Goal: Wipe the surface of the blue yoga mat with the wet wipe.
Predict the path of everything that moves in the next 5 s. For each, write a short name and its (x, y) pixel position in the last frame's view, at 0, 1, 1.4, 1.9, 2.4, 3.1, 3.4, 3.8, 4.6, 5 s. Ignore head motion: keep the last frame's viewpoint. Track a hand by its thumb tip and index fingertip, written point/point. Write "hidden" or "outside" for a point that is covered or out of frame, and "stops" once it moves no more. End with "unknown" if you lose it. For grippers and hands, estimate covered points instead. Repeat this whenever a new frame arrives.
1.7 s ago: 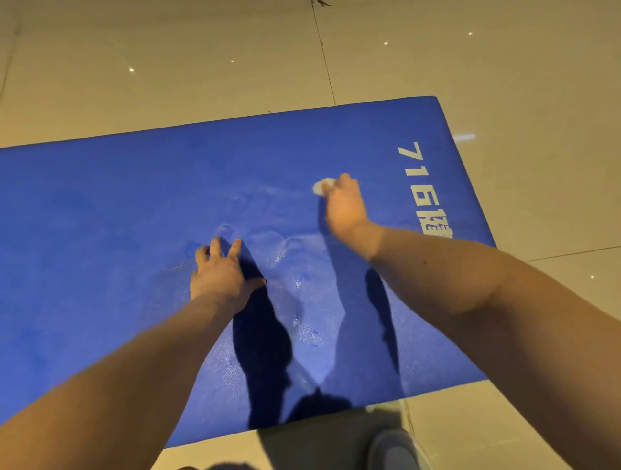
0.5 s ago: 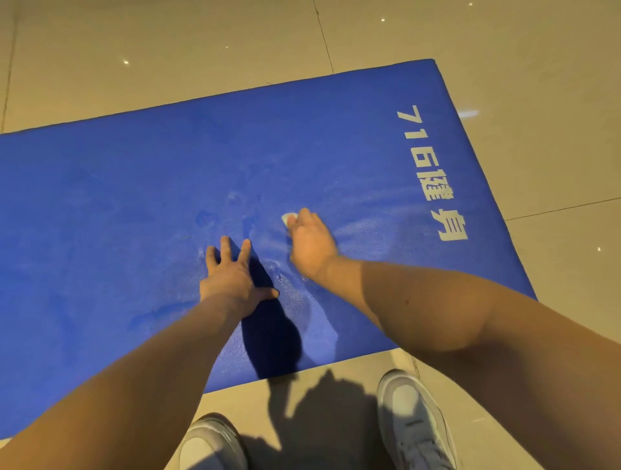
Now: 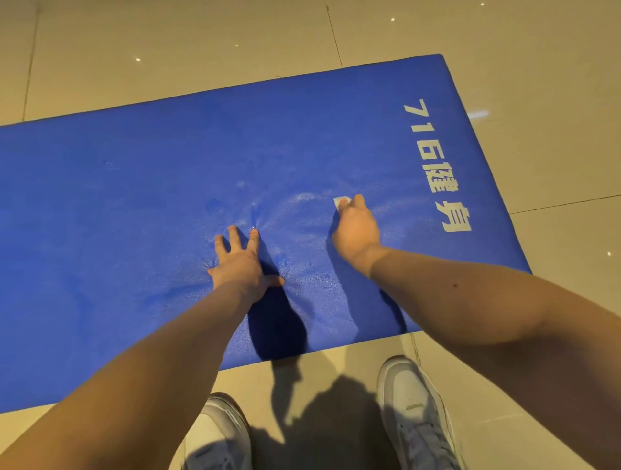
white wet wipe: (342, 204) (289, 276) (339, 248) (322, 286) (294, 322) (322, 315) (266, 341) (295, 338) (240, 363) (247, 367)
left hand: (283, 281)/(253, 228) (276, 308)/(246, 253) (276, 311)/(248, 255) (277, 324)/(246, 269) (282, 340)/(249, 278) (257, 343)/(246, 281) (231, 345)/(225, 284) (233, 343)/(224, 283) (218, 341)/(222, 281) (234, 340)/(223, 281)
right hand: (346, 223)/(344, 204) (306, 292)/(290, 267) (346, 270)/(339, 248) (333, 301)/(324, 288) (303, 342)/(297, 314) (335, 334)/(322, 316) (278, 358)/(264, 334) (318, 347)/(303, 341) (249, 377)/(251, 362) (268, 359)/(252, 352)

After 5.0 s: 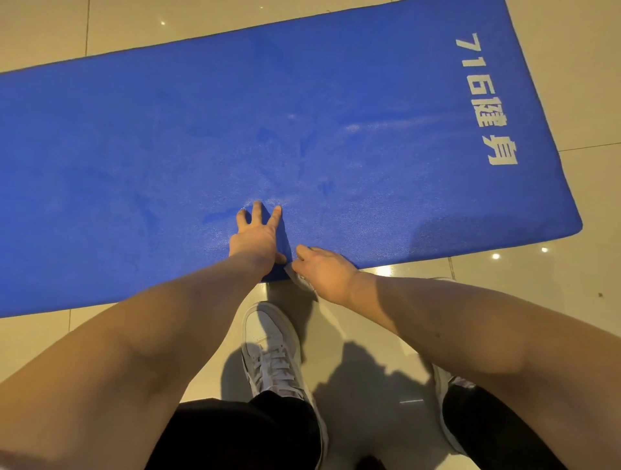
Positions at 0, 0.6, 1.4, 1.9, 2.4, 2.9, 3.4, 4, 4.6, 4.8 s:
white wet wipe: (298, 277) (358, 263) (369, 211) (340, 211) (307, 240) (330, 230) (332, 237) (303, 202) (341, 211) (336, 211)
left hand: (284, 257)/(275, 204) (284, 257)/(275, 204) (285, 257)/(275, 203) (283, 257)/(275, 203) (281, 257)/(274, 204) (328, 243)/(323, 218) (316, 241)/(296, 245) (288, 210)/(280, 186) (328, 214)/(320, 214) (287, 210)/(277, 201)
right hand: (317, 271)/(302, 265) (367, 262)/(372, 268) (381, 216)/(378, 217) (353, 214)/(351, 215) (314, 240)/(313, 243) (337, 237)/(336, 232) (340, 201)/(344, 223) (335, 201)/(315, 202) (360, 204)/(364, 183) (331, 226)/(337, 209)

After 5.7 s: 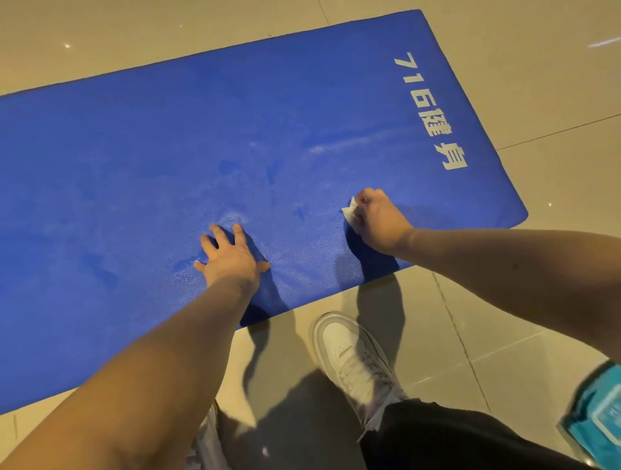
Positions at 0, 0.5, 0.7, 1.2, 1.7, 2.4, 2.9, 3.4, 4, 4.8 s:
white wet wipe: (351, 212) (275, 254) (311, 222) (279, 226) (343, 188) (330, 179) (250, 224) (310, 161) (314, 145) (312, 135)
left hand: (265, 260)/(234, 223) (268, 264)/(235, 231) (269, 264)/(236, 229) (269, 263)/(235, 230) (268, 263)/(236, 230) (251, 232)/(216, 202) (236, 234)/(210, 193) stops
right hand: (359, 219)/(360, 217) (297, 273)/(290, 267) (318, 229)/(324, 229) (295, 238)/(282, 217) (352, 195)/(339, 188) (337, 187)/(333, 188) (264, 244)/(253, 236) (313, 182)/(297, 173) (316, 151)/(314, 153) (319, 144)/(313, 138)

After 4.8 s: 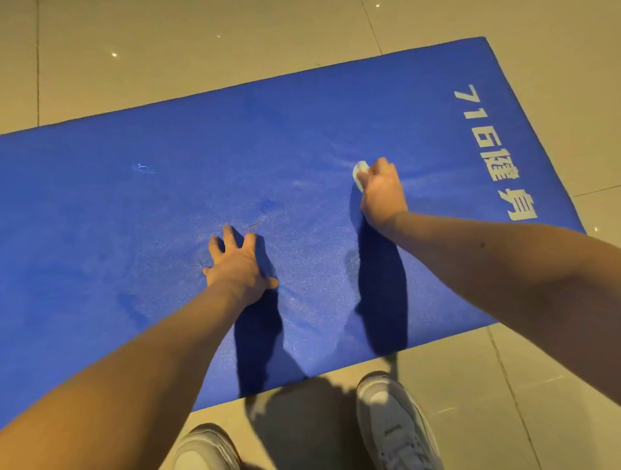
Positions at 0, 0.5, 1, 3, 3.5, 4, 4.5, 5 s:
white wet wipe: (361, 174) (271, 211) (288, 190) (352, 120) (266, 154) (286, 144) (305, 143) (282, 151)
left hand: (276, 280)/(252, 237) (260, 249)/(221, 204) (263, 250)/(224, 206) (271, 224)/(230, 187) stops
right hand: (369, 185)/(362, 178) (284, 225)/(273, 211) (296, 204)/(288, 193) (355, 125)/(348, 128) (278, 170)/(265, 156) (295, 142)/(288, 139) (318, 132)/(312, 121) (289, 159)/(283, 151)

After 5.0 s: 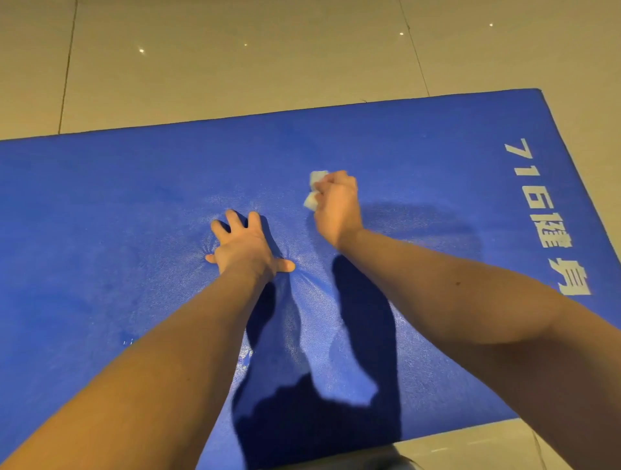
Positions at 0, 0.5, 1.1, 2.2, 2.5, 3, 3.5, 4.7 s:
white wet wipe: (316, 189) (378, 154) (363, 141) (300, 143) (346, 118) (311, 110) (269, 121) (367, 130)
right hand: (323, 198)/(317, 189) (380, 171)/(381, 161) (355, 171)/(350, 160) (286, 171)/(292, 144) (318, 139)/(345, 117) (293, 133)/(310, 106) (255, 150)/(263, 121) (357, 152)/(372, 131)

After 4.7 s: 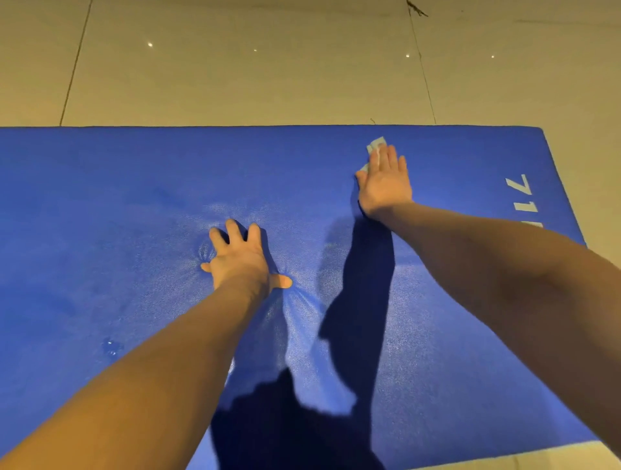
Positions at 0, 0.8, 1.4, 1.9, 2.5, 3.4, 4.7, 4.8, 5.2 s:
white wet wipe: (375, 152) (352, 207) (362, 241) (278, 316) (301, 339) (280, 404) outside outside outside
left hand: (293, 284)/(254, 228) (264, 304)/(232, 254) (241, 378)/(200, 314) (242, 375)/(200, 314) (243, 415)/(198, 344) (233, 428)/(196, 364) outside/(253, 461) outside outside
right hand: (363, 173)/(379, 153) (324, 232)/(343, 203) (335, 268)/(355, 236) (263, 365)/(268, 315) (276, 387)/(290, 330) (268, 463)/(269, 403) outside outside outside

